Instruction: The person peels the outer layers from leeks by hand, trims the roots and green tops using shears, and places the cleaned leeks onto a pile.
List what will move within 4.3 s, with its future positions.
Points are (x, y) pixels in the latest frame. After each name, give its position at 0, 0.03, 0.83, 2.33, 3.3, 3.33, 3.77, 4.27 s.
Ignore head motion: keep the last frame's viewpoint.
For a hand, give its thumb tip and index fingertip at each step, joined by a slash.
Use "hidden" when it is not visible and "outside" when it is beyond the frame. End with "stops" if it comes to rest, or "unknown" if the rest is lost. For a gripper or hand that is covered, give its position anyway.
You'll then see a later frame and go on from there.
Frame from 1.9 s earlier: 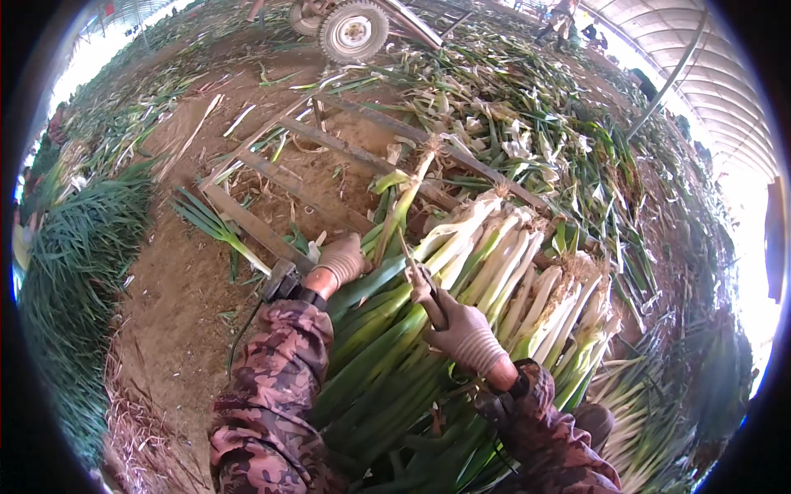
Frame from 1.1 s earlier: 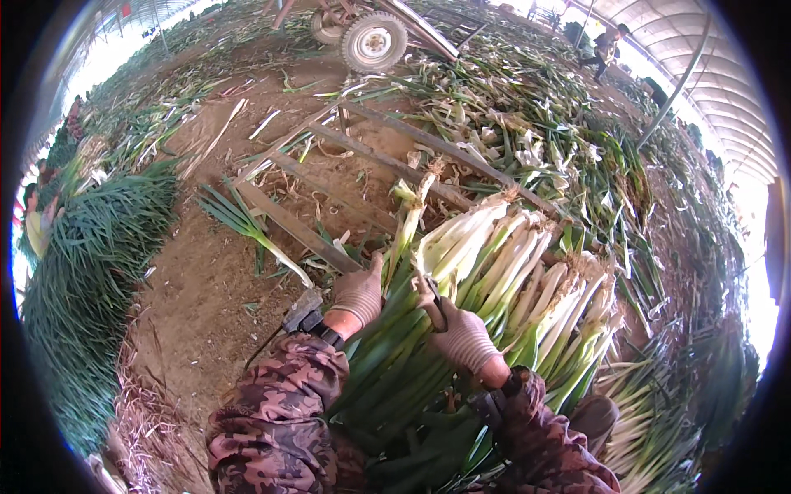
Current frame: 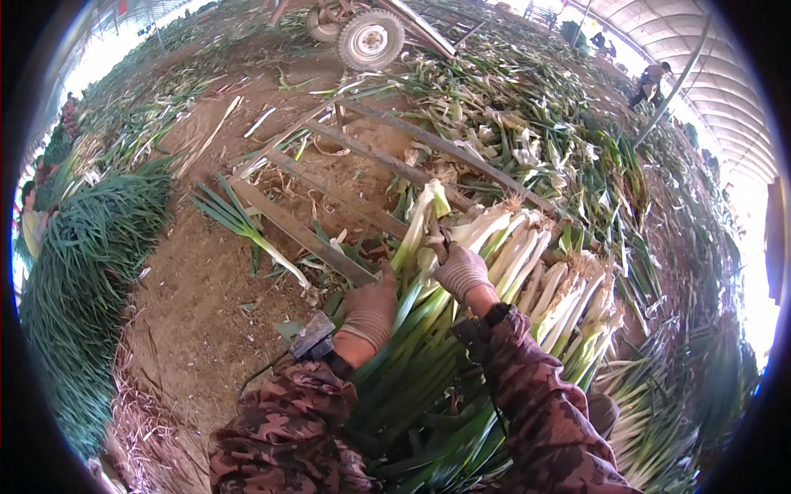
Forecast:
metal shears: (438, 237) (439, 238) (447, 288) hidden hidden hidden (488, 437) (488, 437)
slender leek: (405, 251) (407, 250) (401, 262) (517, 310) (557, 334) (563, 332) (617, 304) (570, 324)
thick leek: (452, 262) (452, 262) (452, 262) (452, 262) (415, 252) (412, 250) hidden (501, 355)
left hand: (380, 299)/(384, 267) (381, 300)/(384, 269) (367, 296)/(374, 267) (486, 377)/(474, 360) (410, 270)/(396, 262) (407, 267)/(393, 259) unknown
right hand: (437, 265)/(438, 251) (438, 264)/(441, 252) (448, 326)/(454, 283) (496, 345)/(483, 326) (553, 359)/(551, 352) (554, 358)/(553, 349) (611, 328)/(613, 311) (568, 352)/(554, 342)

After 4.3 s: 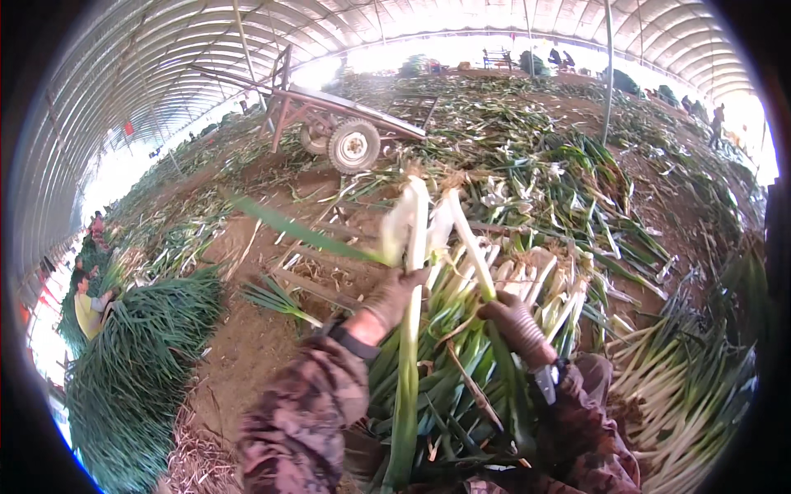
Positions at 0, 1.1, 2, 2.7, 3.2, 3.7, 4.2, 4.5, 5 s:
slender leek: (487, 290) (441, 315) (484, 309) (483, 346) (569, 305) (662, 389) hidden hidden hidden
thick leek: (412, 303) (452, 317) (490, 312) (481, 348) (569, 307) (670, 387) hidden hidden hidden
left hand: (432, 271)/(431, 276) (345, 149)/(341, 151) (491, 321)/(492, 310) (450, 354)/(454, 340) (556, 287)/(582, 261) (372, 335)/(376, 310) (394, 350)/(388, 336) (396, 327)/(391, 325) (404, 319)/(398, 304)
right hand: (487, 307)/(483, 307) (433, 366)/(433, 348) (458, 341)/(463, 335) (497, 352)/(508, 320) (592, 327)/(602, 322) (641, 397)/(642, 389) (658, 383)/(652, 387) (632, 373)/(634, 375) (496, 328)/(496, 327)

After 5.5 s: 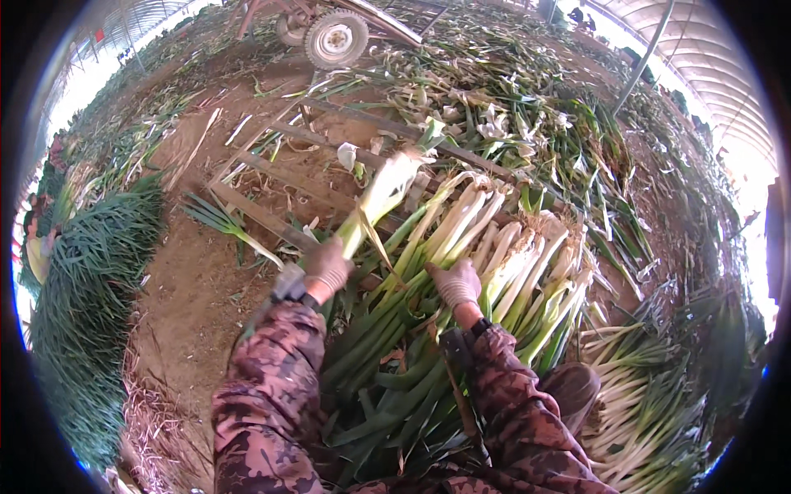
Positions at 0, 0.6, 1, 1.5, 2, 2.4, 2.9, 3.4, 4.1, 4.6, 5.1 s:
leek with long dark leaves: (349, 235) (361, 257) (342, 286) (289, 269) (260, 268) (308, 265) (295, 280) (278, 277) (296, 274) (301, 276) (306, 281)
leek with loose white skin: (435, 253) (443, 245) (351, 291) (287, 279) (257, 275) (296, 271) (288, 282) (274, 281) (283, 277) (291, 280) (290, 284)
leafy pale green leek: hidden hidden (409, 261) (421, 255) (474, 158) (428, 221) (299, 281) (284, 280) (294, 275) (303, 278) (301, 280)
thin leek: hidden hidden hidden hidden hidden hidden (403, 241) (403, 241) (392, 247) (443, 218) (376, 266)
left hand: (348, 262)/(337, 246) (377, 244)/(370, 248) (342, 275)/(358, 262) (287, 254)/(293, 248) (247, 247)/(256, 242) (299, 253)/(308, 249) (287, 259)/(297, 251) (273, 256)/(280, 242) (291, 257)/(295, 246) (298, 258)/(300, 246) (299, 263)/(301, 249)
right hand: (430, 264)/(459, 268) (429, 263)/(433, 258) (346, 306)/(350, 295) (417, 249)/(439, 256) (469, 160)/(483, 151) (421, 229)/(430, 224) (350, 272)/(346, 257) (345, 321)/(347, 309) (407, 253)/(413, 253) (444, 211)/(448, 216) (389, 274)/(407, 268)

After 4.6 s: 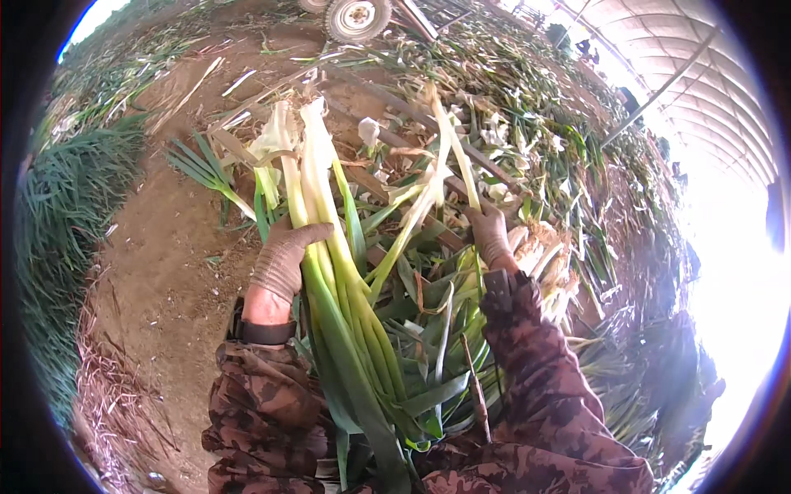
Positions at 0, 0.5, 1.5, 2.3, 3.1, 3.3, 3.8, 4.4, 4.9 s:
leek with long dark leaves: (304, 247) (306, 252) (320, 247) (376, 255) (390, 222) (400, 203) (489, 200) (563, 340) (513, 409)
leek with loose white skin: (319, 249) (318, 255) (333, 250) (385, 251) (395, 218) (405, 199) (492, 179) (571, 334) (520, 407)
leafy pale green leek: (337, 249) (335, 251) (348, 248) (398, 247) (402, 212) (412, 196) (502, 160) (579, 330) (528, 407)
thin leek: (476, 212) (399, 247) (436, 238) (421, 239) (406, 226) (418, 208) (525, 158) (600, 344) (560, 430)
left hand: (329, 227)/(327, 214) (330, 232)/(327, 217) (347, 235)/(343, 219) (375, 210)/(392, 209) (339, 170)/(385, 158) (363, 162)/(394, 138) (442, 140)/(489, 130) (535, 377)/(521, 317) (472, 292)/(479, 268)
right hand: (463, 206)/(463, 211) (392, 257)/(408, 254) (434, 234)/(429, 239) (410, 250)/(406, 244) (363, 261)/(413, 185) (382, 249)/(419, 167) (544, 249)/(539, 123) (555, 370)/(588, 316) (503, 444)/(521, 388)

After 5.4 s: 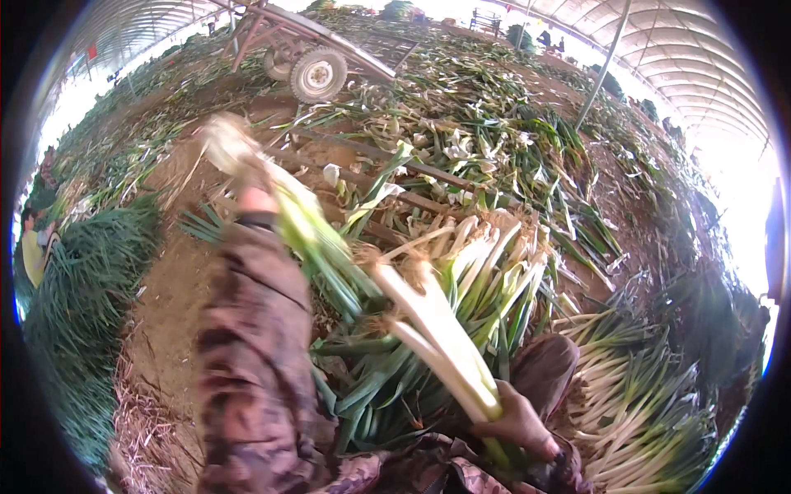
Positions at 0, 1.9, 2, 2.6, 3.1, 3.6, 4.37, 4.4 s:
leek with long dark leaves: (476, 408) (480, 388) (481, 392) (511, 287) (413, 301) (420, 315) (453, 329) (455, 327)
leek with loose white skin: (484, 400) (489, 379) (489, 382) (511, 282) (428, 300) (438, 315) (466, 325) (468, 323)
leafy pale green leek: (489, 395) (494, 375) (494, 378) (512, 277) (436, 298) (446, 315) (470, 323) (473, 322)
thin leek: (492, 391) (497, 372) (497, 375) (512, 275) (443, 300) (452, 317) (473, 326) (475, 324)
left hand: (248, 142)/(266, 135) (452, 297)/(434, 291) (401, 268)/(397, 267) (427, 316)/(437, 266) (422, 323)/(425, 329) (437, 348)/(439, 349) (433, 288)/(454, 296) (431, 283)/(452, 290)
right hand: (473, 426)/(490, 385) (478, 409)/(502, 369) (480, 413)/(500, 374) (537, 293)/(507, 247) (434, 303)/(455, 284) (443, 339)/(441, 335) (473, 410)/(484, 367) (483, 408)/(494, 366)

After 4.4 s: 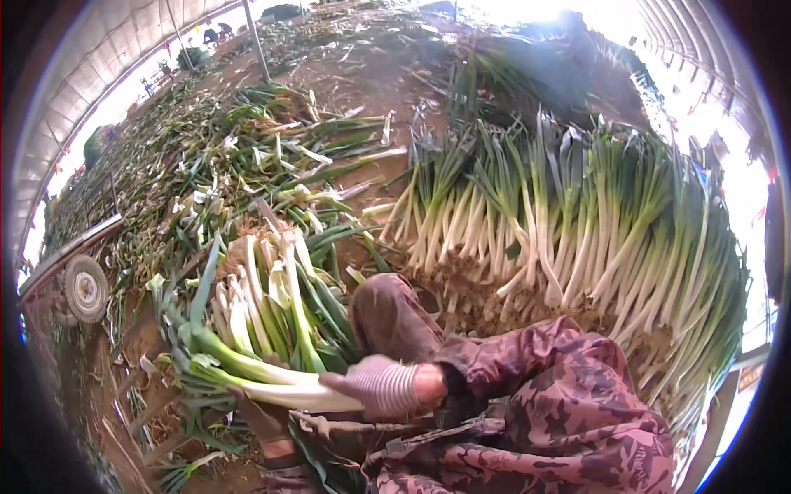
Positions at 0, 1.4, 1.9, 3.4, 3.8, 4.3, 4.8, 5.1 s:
leek with long dark leaves: (272, 394) (556, 234) hidden hidden hidden hidden hidden hidden
leek with loose white skin: (277, 379) (569, 233) hidden hidden hidden hidden hidden hidden
leafy pale green leek: (278, 374) (577, 235) hidden hidden hidden hidden hidden hidden
thin leek: (282, 373) (582, 236) hidden hidden hidden hidden hidden hidden
leek with dangling outer leaf: hidden hidden hidden (217, 400) (168, 426) (174, 442) (209, 417) (244, 405)
leek with pale peeling sheath: hidden hidden hidden (235, 382) (254, 385) (232, 313) (227, 359) (233, 385)
left hand: (226, 389)/(252, 361) (256, 407)/(251, 400) (262, 409)/(257, 402) (223, 421)/(233, 406) (173, 418)/(169, 417) (172, 433)/(179, 437) (218, 411)/(217, 405) (259, 408)/(251, 393)
right hand: (366, 416)/(331, 381) (551, 281)/(569, 249) (525, 248)/(532, 231) (225, 406)/(231, 395) (269, 375)/(281, 366) (243, 314)/(250, 308) (235, 359)/(242, 349) (247, 383)/(269, 374)

